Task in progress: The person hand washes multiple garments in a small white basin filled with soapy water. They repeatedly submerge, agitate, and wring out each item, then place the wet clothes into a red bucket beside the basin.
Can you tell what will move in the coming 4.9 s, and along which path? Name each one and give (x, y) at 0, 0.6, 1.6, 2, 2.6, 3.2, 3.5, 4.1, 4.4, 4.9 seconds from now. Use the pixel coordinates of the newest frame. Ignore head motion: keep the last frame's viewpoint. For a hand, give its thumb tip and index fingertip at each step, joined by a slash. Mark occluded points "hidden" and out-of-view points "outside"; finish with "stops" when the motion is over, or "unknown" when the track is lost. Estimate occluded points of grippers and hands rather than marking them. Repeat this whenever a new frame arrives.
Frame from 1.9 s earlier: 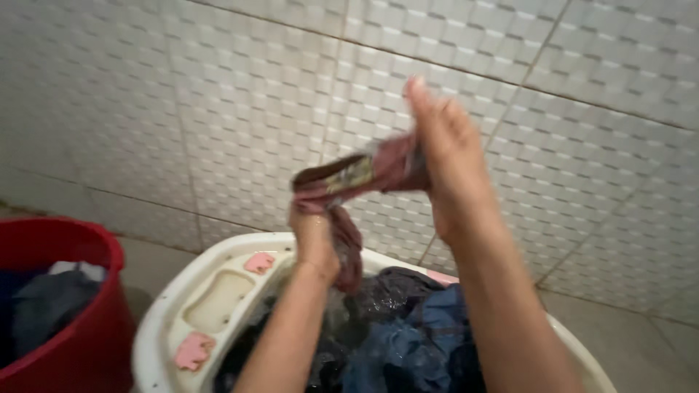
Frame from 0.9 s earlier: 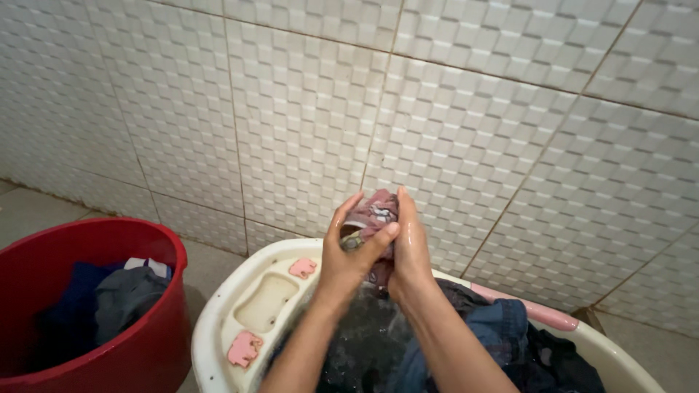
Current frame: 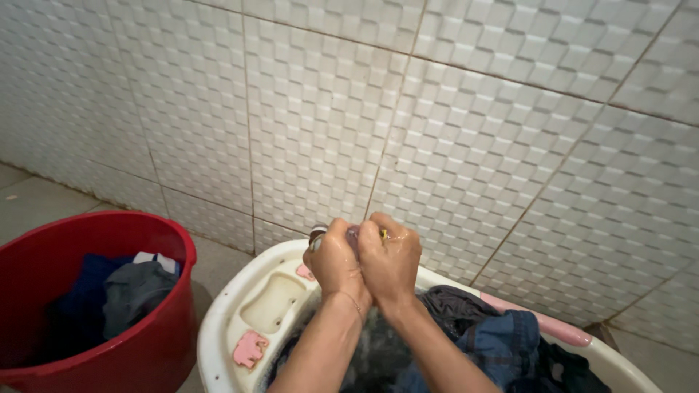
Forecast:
pink printed garment: (349, 238) (135, 267) stops
brown garment with white drawstring: hidden hidden (376, 280) (357, 225) (344, 263) (368, 226) (361, 233) (342, 261) (215, 176) (121, 307)
left hand: (342, 221)/(344, 228) (118, 191)/outside (392, 326)/(357, 274) (324, 240)/(342, 232) (318, 230)/(321, 236) (394, 243)/(351, 192) (374, 222)/(358, 215) (317, 244)/(329, 248) (176, 158)/(166, 167) (317, 303)/(309, 291)
right hand: (368, 224)/(366, 236) (188, 216)/(218, 184) (381, 252)/(375, 252) (404, 180)/(375, 184) (377, 263)/(342, 268) (380, 219)/(372, 212) (406, 193)/(358, 213) (333, 242)/(338, 255) (194, 169)/(224, 157) (299, 379)/(302, 338)

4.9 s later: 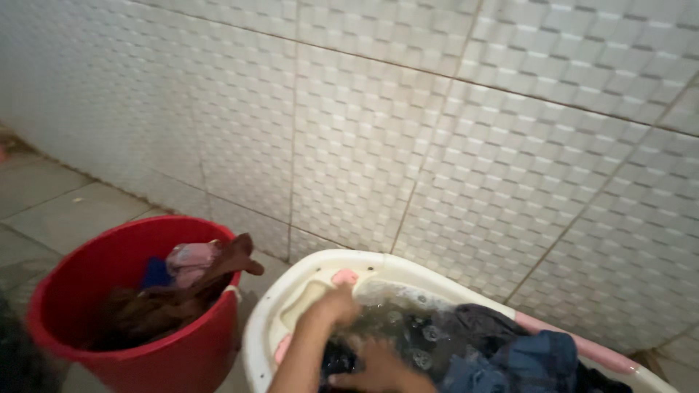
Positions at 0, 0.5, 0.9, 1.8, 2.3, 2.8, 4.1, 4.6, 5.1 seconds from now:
large black garment: (341, 358) (387, 325) (439, 270) (398, 309) (431, 372) stops
yellow cloth: hidden hidden hidden (342, 376) (403, 256) (389, 235) (181, 282) stops
grey garment: (477, 325) (477, 325) (477, 325) (477, 325) (477, 325) (477, 325) (471, 334) (484, 292) (474, 233)
left hand: (357, 302)/(348, 291) (396, 293)/(380, 280) (449, 269)/(416, 228) (369, 342)/(354, 325) (401, 238)/(399, 225) (375, 226)/(382, 232) (458, 361)/(446, 318) (471, 303)/(472, 287) (436, 218)/(436, 208)
right hand: (339, 373)/(342, 335) (402, 272)/(396, 276) (471, 196)/(472, 201) (404, 343)/(423, 291) (439, 244)/(413, 248) (395, 228)/(391, 241) (477, 348)/(493, 327) (476, 296)/(472, 285) (448, 220)/(456, 195)

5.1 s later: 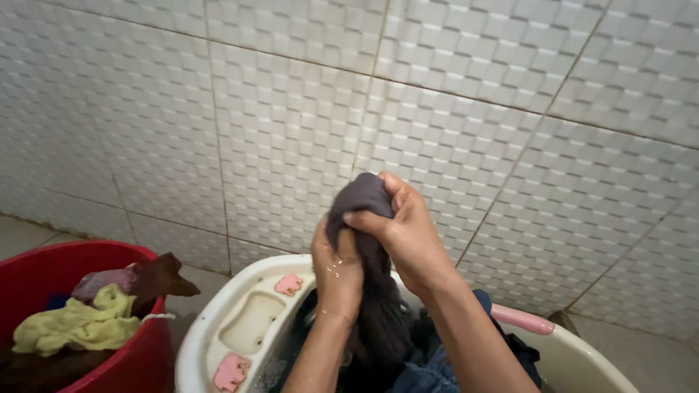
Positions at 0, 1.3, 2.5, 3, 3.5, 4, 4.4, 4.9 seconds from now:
grey garment: (368, 235) (350, 202) (344, 293) (327, 325) (354, 264) (328, 236) (325, 258) (77, 229)
left hand: (347, 221)/(348, 210) (351, 310)/(291, 237) (321, 278)/(319, 249) (291, 282)/(276, 223) (346, 287)/(309, 225) (308, 232)/(312, 226) (293, 252)/(308, 252) (30, 220)/outside
right hand: (352, 222)/(361, 197) (390, 162)/(380, 145) (370, 254)/(360, 253) (324, 289)/(325, 277) (394, 226)/(364, 229) (362, 217)/(353, 223) (341, 240)/(342, 248) (88, 237)/(117, 213)

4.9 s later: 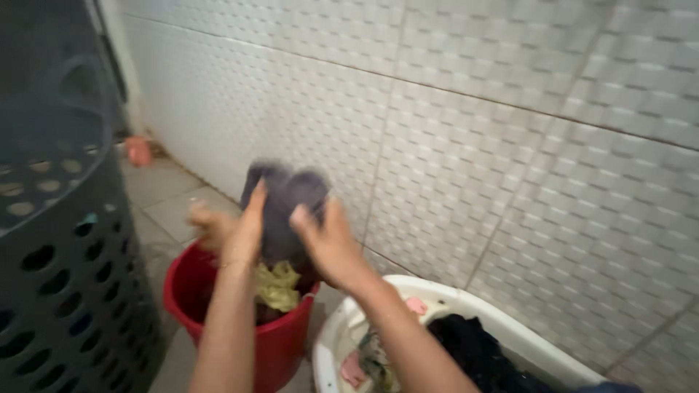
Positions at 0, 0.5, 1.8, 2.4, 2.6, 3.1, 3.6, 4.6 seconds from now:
grey garment: (286, 210) (227, 257) stops
green and cream patterned garment: (377, 360) (374, 341) (462, 310) (498, 300) (482, 293) (495, 297) (468, 293) hidden
left hand: (267, 196)/(222, 205) (362, 271)/(359, 251) (434, 272)/(440, 281) (484, 282)/(476, 263) (447, 263)/(488, 275) (506, 277)/(501, 266) (450, 257)/(460, 274) (312, 266)/(303, 250)
right hand: (305, 217)/(317, 203) (376, 324)/(392, 301) (509, 296)/(489, 299) (514, 265)/(489, 276) (505, 264)/(487, 277) (526, 259)/(491, 276) (493, 280)/(490, 295) (317, 292)/(318, 252)

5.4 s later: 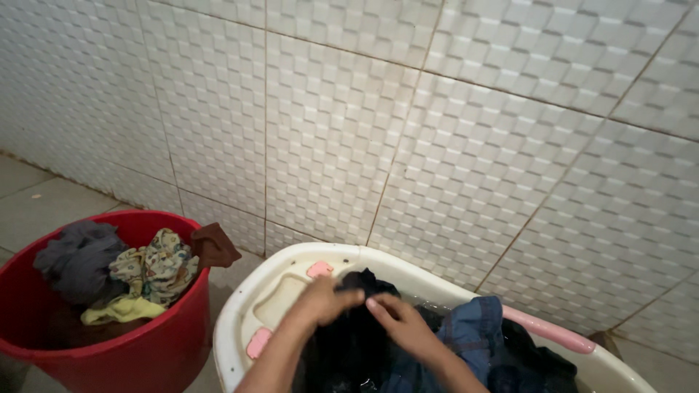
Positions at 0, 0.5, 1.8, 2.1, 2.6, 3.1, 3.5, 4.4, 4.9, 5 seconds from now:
large black garment: (358, 322) (310, 243) (386, 233) (312, 250) (345, 239) (375, 231) (345, 263) (185, 174) (80, 255) (103, 255)
left hand: (364, 300)/(346, 291) (292, 157)/(311, 165) (351, 258)/(337, 211) (316, 230)/(318, 200) (322, 228)/(307, 193) (323, 212)/(331, 200) (329, 249)/(362, 244) (156, 187)/(198, 187) (149, 246)/(118, 241) (217, 243)/(190, 225)
right hand: (368, 313)/(368, 300) (287, 344)/(321, 271) (452, 226)/(431, 205) (435, 249)/(386, 270) (409, 214)/(374, 214) (432, 211)/(414, 208) (367, 251)/(377, 246) (206, 180)/(233, 154) (151, 311)/(134, 275) (268, 276)/(267, 254)

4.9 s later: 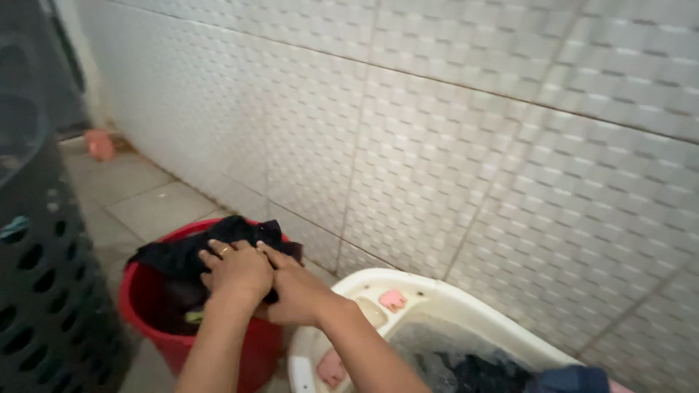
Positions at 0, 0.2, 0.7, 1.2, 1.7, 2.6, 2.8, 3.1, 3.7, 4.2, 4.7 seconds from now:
large black garment: (213, 251) (228, 253) stops
small charcoal garment: (481, 373) (481, 373) (473, 352) (474, 249) (465, 264) (458, 259) (447, 270) (429, 276) (179, 278) (194, 276) (194, 276)
dark wet garment: hidden hidden hidden outside outside outside outside outside outside outside (466, 375)
left hand: (259, 249)/(235, 240) (315, 254)/(292, 234) (449, 374)/(437, 370) (475, 309)/(420, 278) (431, 260)/(407, 237) (465, 234)/(463, 262) (441, 251)/(444, 263) (424, 252)/(429, 260) (233, 249)/(208, 230) (261, 254)/(233, 214) outside/(422, 369)
right hand: (257, 310)/(248, 274) (358, 294)/(358, 272) (464, 317)/(464, 317) (535, 172)/(514, 184) (534, 215)/(519, 206) (484, 242)/(462, 252) (467, 259)/(463, 284) (445, 260)/(453, 285) (192, 312)/(199, 254) (364, 275)/(366, 255) (479, 356)/(472, 346)

